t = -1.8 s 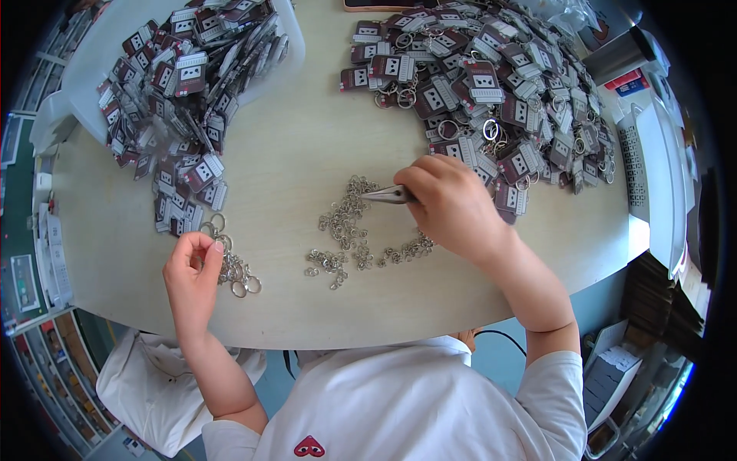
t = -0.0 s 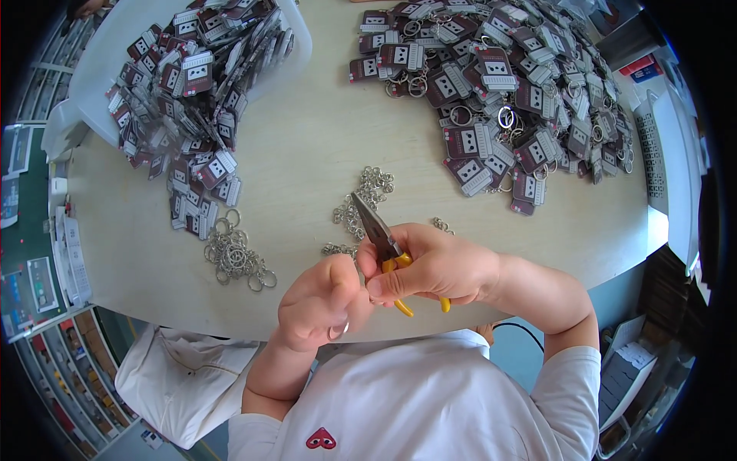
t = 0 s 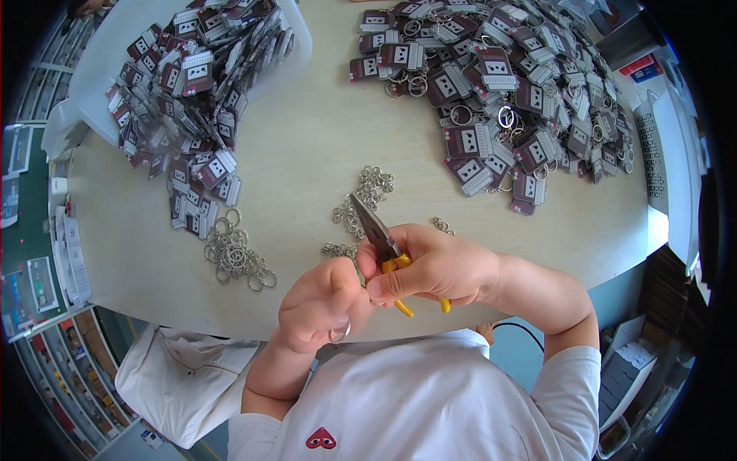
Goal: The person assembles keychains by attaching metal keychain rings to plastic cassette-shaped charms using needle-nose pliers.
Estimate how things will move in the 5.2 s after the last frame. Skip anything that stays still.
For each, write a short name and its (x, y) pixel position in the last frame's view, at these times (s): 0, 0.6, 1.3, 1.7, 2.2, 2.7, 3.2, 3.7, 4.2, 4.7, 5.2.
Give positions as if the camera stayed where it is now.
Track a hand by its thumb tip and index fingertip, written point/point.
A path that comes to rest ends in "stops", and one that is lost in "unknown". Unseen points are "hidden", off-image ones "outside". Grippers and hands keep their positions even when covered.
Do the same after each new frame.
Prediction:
yellow-handled needle-nose pliers: (386, 245) (429, 263) (501, 225) (443, 216) (447, 213) (465, 318) (416, 261) (403, 269) (537, 93) (453, 147) (380, 222)
maroon cassette-shaped charm: hidden hidden (175, 209) (345, 224) (357, 244) (375, 276) (356, 278) (357, 289) (499, 113) hidden hidden
metal key ring with chain: (340, 331) (362, 295) (392, 239) (390, 238) (387, 236) (383, 235) (382, 260) hidden hidden hidden hidden
metal key ring with chain: hidden hidden hidden hidden hidden hidden hidden hidden hidden (236, 237) (298, 233)
left hand: (332, 311)/(329, 308) (368, 333)/(372, 337) (183, 200)/(164, 198) (322, 217)/(319, 208) (384, 252)/(370, 230) (381, 313)/(360, 281) (362, 272)/(359, 244) (367, 289)/(368, 262) (274, 235)/(257, 222) (244, 237)/(237, 239) (284, 231)/(295, 229)
right hand: (367, 292)/(367, 282) (377, 279)/(393, 270) (424, 234)/(456, 236) (387, 243)/(418, 232) (400, 236)/(421, 227) (410, 276)/(420, 285) (408, 249)/(393, 236) (410, 252)/(392, 236) (516, 110)/(513, 77) (433, 157)/(438, 153) (389, 228)/(395, 220)

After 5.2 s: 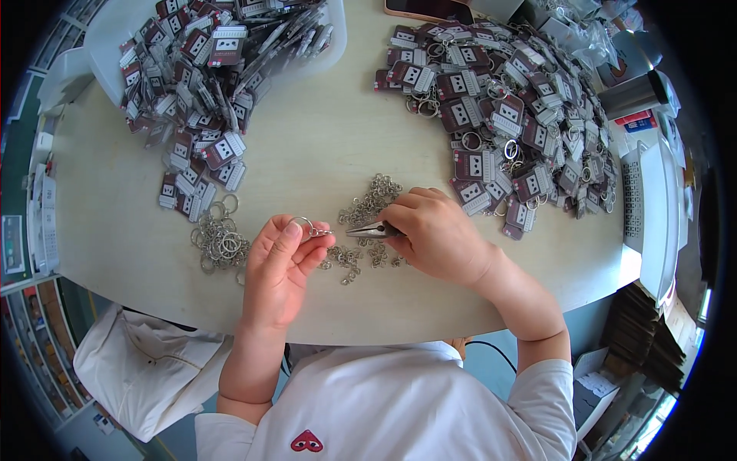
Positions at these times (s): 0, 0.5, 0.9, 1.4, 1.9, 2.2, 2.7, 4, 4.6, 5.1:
yellow-handled needle-nose pliers: (382, 229) (438, 194) (438, 204) (431, 207) (419, 223) (420, 223) (419, 223) (479, 229) (449, 225) (451, 209)
maroon cassette-shaped charm: (168, 191) (168, 191) (168, 191) (168, 191) (168, 191) (168, 191) (168, 191) (170, 194) (351, 199) (363, 218)
metal key ring with chain: (303, 229) (315, 234) (324, 237) (333, 242) (345, 253) (345, 254) (349, 255) (415, 216) hidden hidden
left hand: (290, 225)/(299, 225) (301, 230)/(310, 229) (341, 244)/(320, 236) (347, 237)/(330, 237) (356, 250)/(340, 247) (358, 254)/(340, 252) (360, 254)/(336, 258) (184, 192)/(177, 184) (333, 207)/(341, 190) (377, 230)/(364, 206)
right hand: (390, 236)/(397, 229) (431, 207)/(428, 196) (443, 215)/(451, 212) (392, 239)/(396, 237) (379, 256)/(383, 251) (382, 258)/(382, 251) (382, 264)/(384, 255) (433, 219)/(438, 222) (401, 240)/(415, 237) (401, 235)/(419, 224)

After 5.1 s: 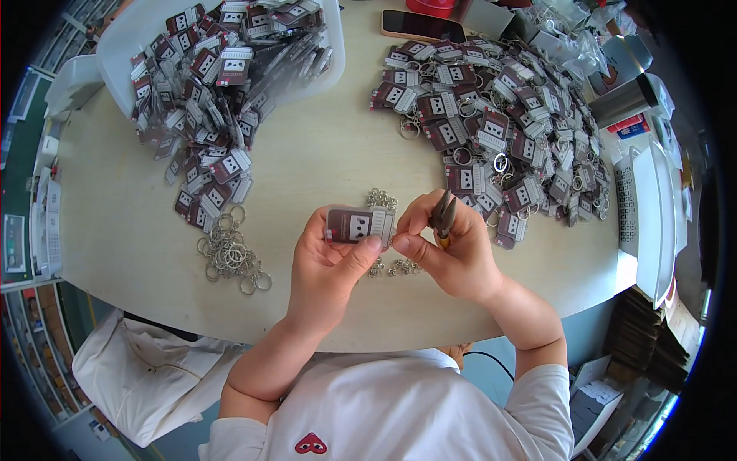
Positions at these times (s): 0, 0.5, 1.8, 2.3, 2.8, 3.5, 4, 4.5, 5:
yellow-handled needle-nose pliers: (442, 219) (436, 287) (421, 279) (405, 277) (406, 285) (401, 291) (557, 125) (401, 214) (420, 217)
maroon cassette-shaped charm: (359, 226) (376, 281) (358, 314) (349, 307) (351, 317) (342, 317) hidden hidden hidden
metal key ring with chain: hidden hidden (357, 284) (346, 284) (343, 297) hidden hidden hidden hidden
metal key ring with chain: hidden hidden hidden hidden hidden hidden (239, 250) (326, 233) (326, 241)
left hand: (373, 239)/(362, 217) (382, 284)/(380, 276) (372, 286)/(373, 261) (366, 288)/(342, 264) (373, 302)/(332, 283) (367, 303)/(327, 288) (243, 255)/(230, 247) (322, 231)/(313, 235) (347, 242)/(323, 240)
right hand: (396, 244)/(412, 233) (407, 275)/(407, 276) (394, 295)/(385, 275) (407, 274)/(396, 248) (414, 269)/(397, 246) (406, 275)/(390, 261) (542, 120)/(545, 110) (398, 228)/(414, 225) (390, 238)/(389, 225)

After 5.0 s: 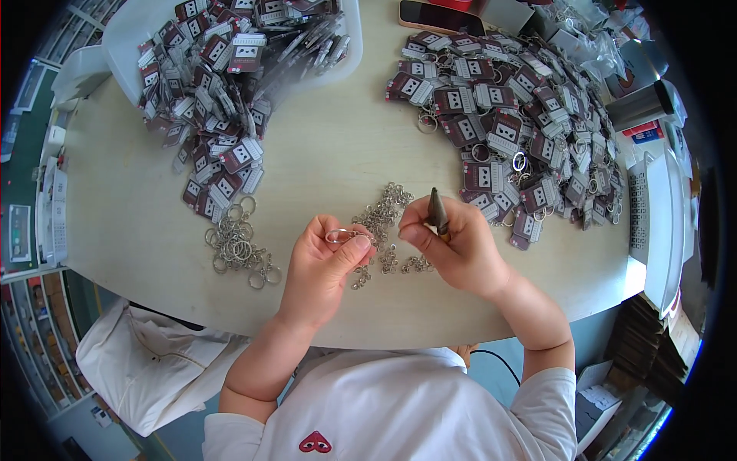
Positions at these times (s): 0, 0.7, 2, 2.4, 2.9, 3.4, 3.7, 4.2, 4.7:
yellow-handled needle-nose pliers: (438, 216) (432, 242) (455, 225) (452, 218) (436, 254) (448, 304) (446, 285) (441, 306) (438, 270)
maroon cassette-shaped charm: (241, 154) (241, 154) (291, 210) (368, 228) (372, 268) (382, 277) (383, 279) (383, 281) (370, 283)
metal key ring with chain: (340, 236) (349, 249) hidden hidden hidden hidden (399, 293) hidden hidden
left hand: (362, 239)/(337, 236) (375, 249)/(347, 252) (284, 214)/(277, 197) (373, 240)/(354, 201) (390, 275)/(377, 257) (376, 250)/(393, 232) (386, 261)/(389, 244) (392, 266)/(391, 250) (377, 266)/(361, 244)
right hand: (406, 235)/(405, 223) (398, 253)/(397, 247) (416, 244)/(416, 235) (408, 243)/(425, 231) (416, 270)/(419, 262) (423, 272)/(421, 279) (413, 270)/(418, 270) (409, 276)/(414, 276) (414, 275)/(408, 264)

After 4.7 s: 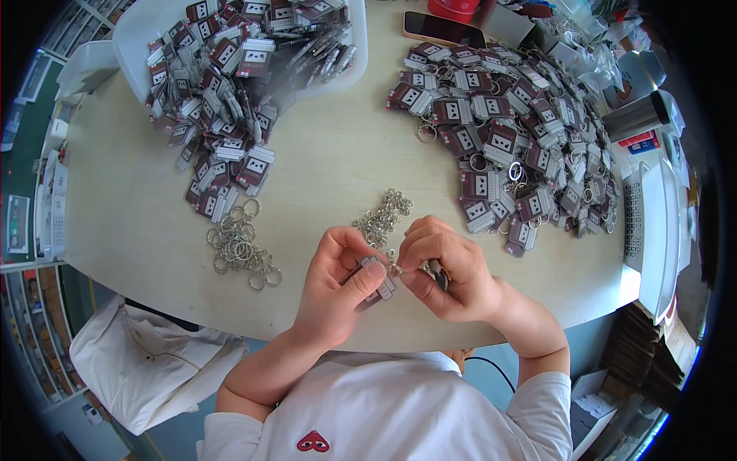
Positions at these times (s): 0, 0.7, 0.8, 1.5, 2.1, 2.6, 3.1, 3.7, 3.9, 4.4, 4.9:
yellow-handled needle-nose pliers: (436, 272) (402, 289) (401, 289) (567, 149) (396, 246) (425, 224) (424, 230) (431, 237) (427, 236) (459, 237) (476, 235)
maroon cassette-shaped charm: (371, 284) (367, 297) (366, 298) hidden hidden hidden hidden hidden hidden hidden hidden
metal key ring with chain: hidden hidden hidden hidden (251, 206) (346, 238) (356, 245) (356, 245) (359, 244) (378, 267) (418, 234)
left hand: (377, 267)/(363, 246) (377, 288)/(352, 267) (377, 289)/(351, 268) (248, 210)/(239, 199) (248, 208)/(244, 213) (326, 231)/(337, 234) (334, 240)/(349, 246) (334, 246)/(349, 252) (340, 245)/(353, 251) (367, 277)/(367, 270) (269, 173)/(248, 153)
right hand: (412, 278)/(408, 266) (403, 275)/(404, 262) (402, 276)/(404, 263) (546, 136)/(547, 131) (405, 257)/(404, 243) (391, 248)/(393, 243) (393, 254)/(395, 251) (399, 263)/(399, 258) (396, 260)/(396, 255) (420, 241)/(421, 232) (442, 225)/(447, 225)

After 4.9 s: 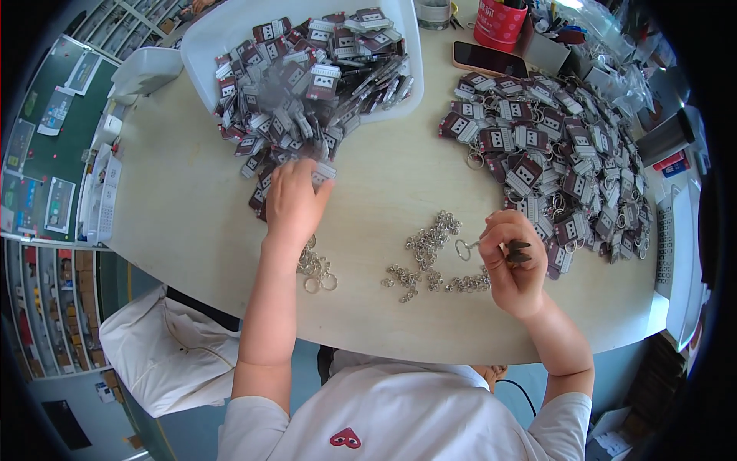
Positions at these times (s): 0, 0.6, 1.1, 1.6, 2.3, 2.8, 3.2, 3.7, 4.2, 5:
yellow-handled needle-nose pliers: (515, 252) (499, 248) (490, 256) (485, 266) (504, 317) (502, 323) (460, 283) (450, 289) (604, 161) (433, 279)
maroon cassette-shaped charm: (319, 174) (328, 191) (433, 265) (445, 281) (440, 285) (441, 295) (434, 292) (421, 297) (447, 256) (479, 195)
left hand: (330, 187)/(311, 167) (337, 198)/(327, 179) (447, 271)/(437, 257) (446, 282)/(440, 274) (428, 311)/(428, 259) (439, 283)/(428, 270) (434, 276)/(413, 264) (428, 284)/(407, 272) (302, 226)/(294, 214) (372, 236)/(364, 244)
right hand: (485, 243)/(489, 242) (469, 249)/(473, 243) (464, 263)/(468, 255) (464, 275)/(465, 267) (471, 287)/(480, 291) (452, 297)/(472, 301) (462, 282)/(455, 265) (453, 279)/(455, 269) (594, 152)/(595, 140) (443, 287)/(448, 280)

